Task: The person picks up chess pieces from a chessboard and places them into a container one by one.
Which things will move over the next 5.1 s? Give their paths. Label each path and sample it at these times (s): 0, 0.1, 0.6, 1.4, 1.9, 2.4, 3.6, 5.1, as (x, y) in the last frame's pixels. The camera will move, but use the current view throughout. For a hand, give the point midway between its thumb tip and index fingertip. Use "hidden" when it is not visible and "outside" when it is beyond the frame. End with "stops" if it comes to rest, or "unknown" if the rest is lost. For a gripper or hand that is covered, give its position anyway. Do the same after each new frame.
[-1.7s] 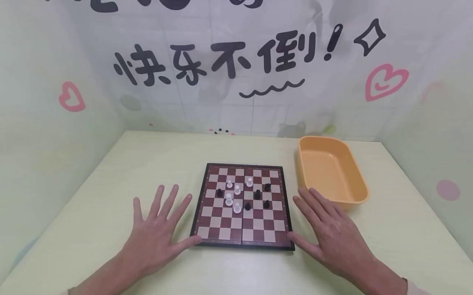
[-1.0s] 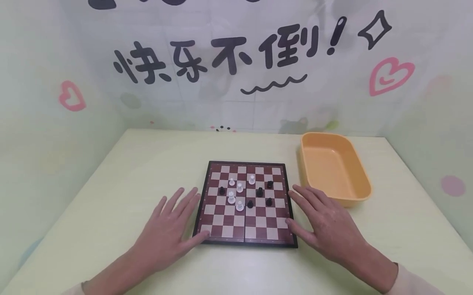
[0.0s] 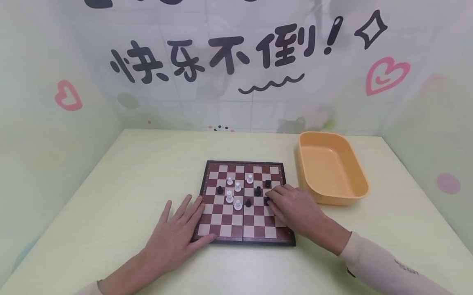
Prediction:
black chess pawn: (267, 201) (267, 201) (266, 201) (268, 201) (271, 197) (275, 194) (284, 186) (298, 182)
right hand: (260, 199) (260, 199) (260, 198) (262, 198) (265, 193) (269, 191) (279, 185) (293, 179)

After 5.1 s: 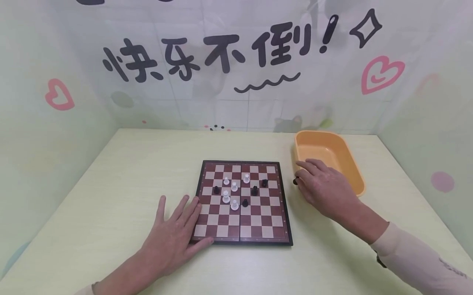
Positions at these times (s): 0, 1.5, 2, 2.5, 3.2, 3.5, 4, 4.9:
black chess pawn: (296, 181) (313, 172) (319, 170) (324, 167) stops
right hand: (290, 178) (307, 171) (314, 168) (319, 164) (319, 164) (316, 166) (303, 170) (283, 173)

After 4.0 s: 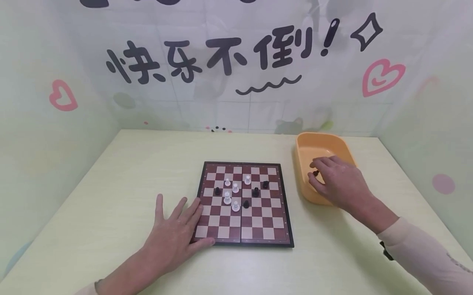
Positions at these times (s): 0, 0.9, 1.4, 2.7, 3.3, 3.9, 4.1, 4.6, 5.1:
right hand: (304, 172) (284, 175) (274, 178) (261, 182) (265, 185) (261, 182) stops

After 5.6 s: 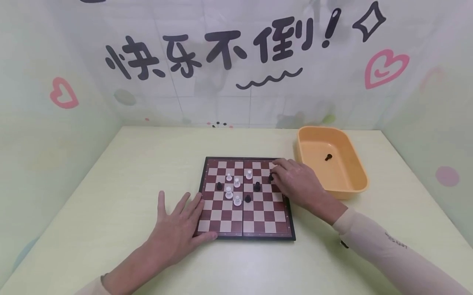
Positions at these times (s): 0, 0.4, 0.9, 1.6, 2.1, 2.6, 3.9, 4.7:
black chess pawn: (271, 178) (280, 170) (292, 166) (308, 161) (316, 159) (324, 160) hidden hidden
right hand: (266, 173) (276, 167) (288, 163) (304, 160) (313, 157) (319, 159) (302, 158) (281, 168)

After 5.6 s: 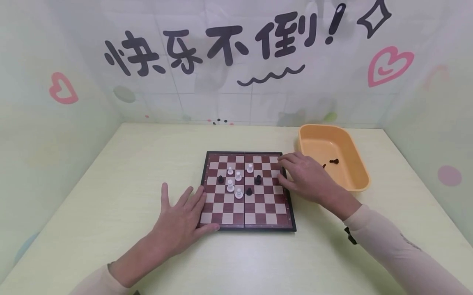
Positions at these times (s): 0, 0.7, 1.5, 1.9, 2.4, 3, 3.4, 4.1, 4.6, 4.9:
black chess piece: (258, 180) (258, 180) (258, 180) (257, 180) (258, 180) (262, 172) (268, 172) (290, 161) (307, 159) (316, 159)
right hand: (271, 171) (262, 176) (252, 177) (250, 177) (251, 177) (256, 168) (262, 165) (285, 158) (301, 159) (311, 159)

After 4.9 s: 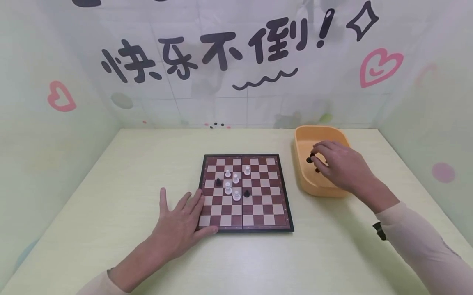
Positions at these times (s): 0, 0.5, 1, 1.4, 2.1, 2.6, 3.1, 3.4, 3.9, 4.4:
black chess piece: (310, 159) (311, 167) (311, 174) (311, 181) stops
right hand: (306, 159) (309, 159) (304, 161) (296, 163) (276, 171) (267, 175) (257, 180) (250, 185) (241, 190) (239, 192)

